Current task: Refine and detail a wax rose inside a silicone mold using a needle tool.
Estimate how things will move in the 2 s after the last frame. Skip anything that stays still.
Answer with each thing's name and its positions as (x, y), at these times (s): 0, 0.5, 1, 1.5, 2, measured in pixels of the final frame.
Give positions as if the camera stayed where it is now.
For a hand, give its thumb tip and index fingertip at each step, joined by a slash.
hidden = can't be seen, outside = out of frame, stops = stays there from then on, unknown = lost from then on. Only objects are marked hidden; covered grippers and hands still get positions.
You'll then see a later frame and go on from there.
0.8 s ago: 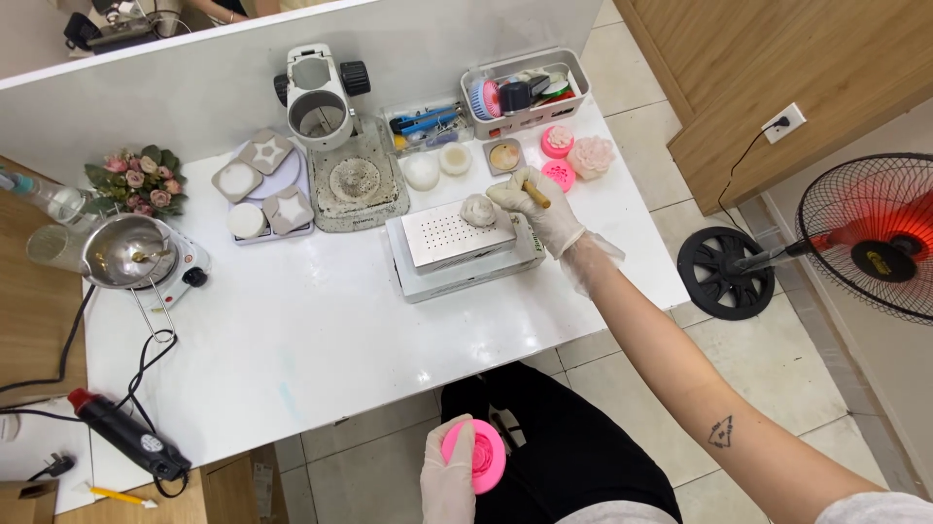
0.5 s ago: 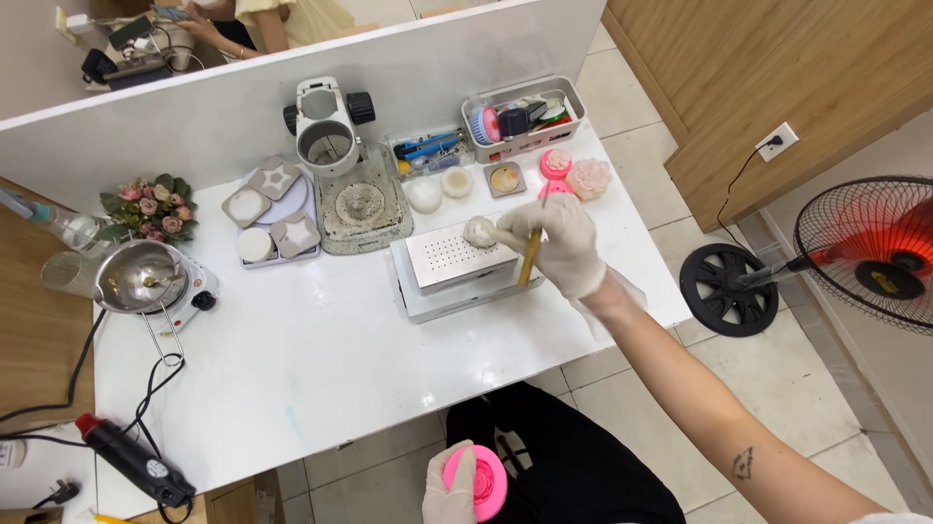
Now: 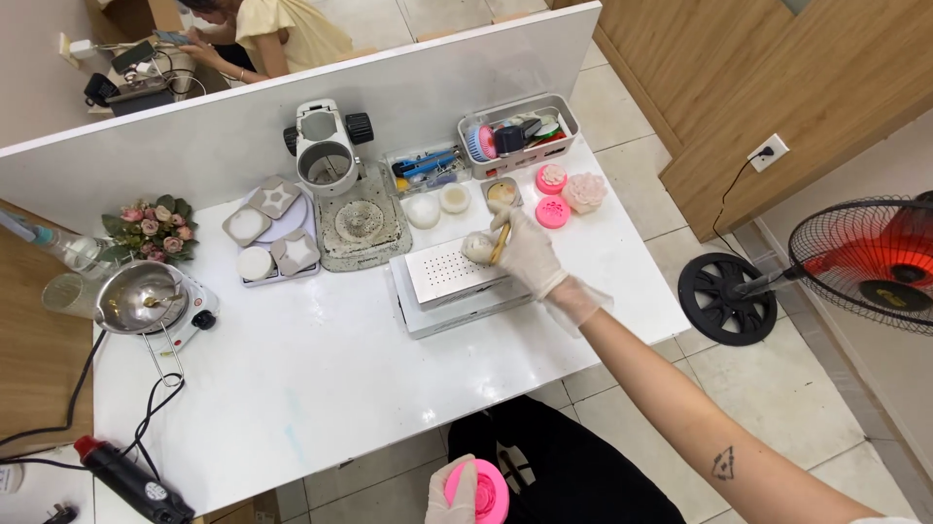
pink silicone rose mold: (478, 492) (483, 493) (406, 494) outside (483, 366)
wooden-handled needle tool: (500, 242) (489, 253) (544, 273) (626, 318) (659, 371)
left hand: (468, 468)/(466, 462) (472, 465)/(469, 459) (422, 488)/(369, 491) (528, 457)/(472, 449) (448, 352)/(440, 339)
right hand: (473, 253)/(498, 228) (471, 264)/(491, 224) (505, 277)/(534, 238) (629, 287)/(579, 256) (634, 318)/(572, 318)

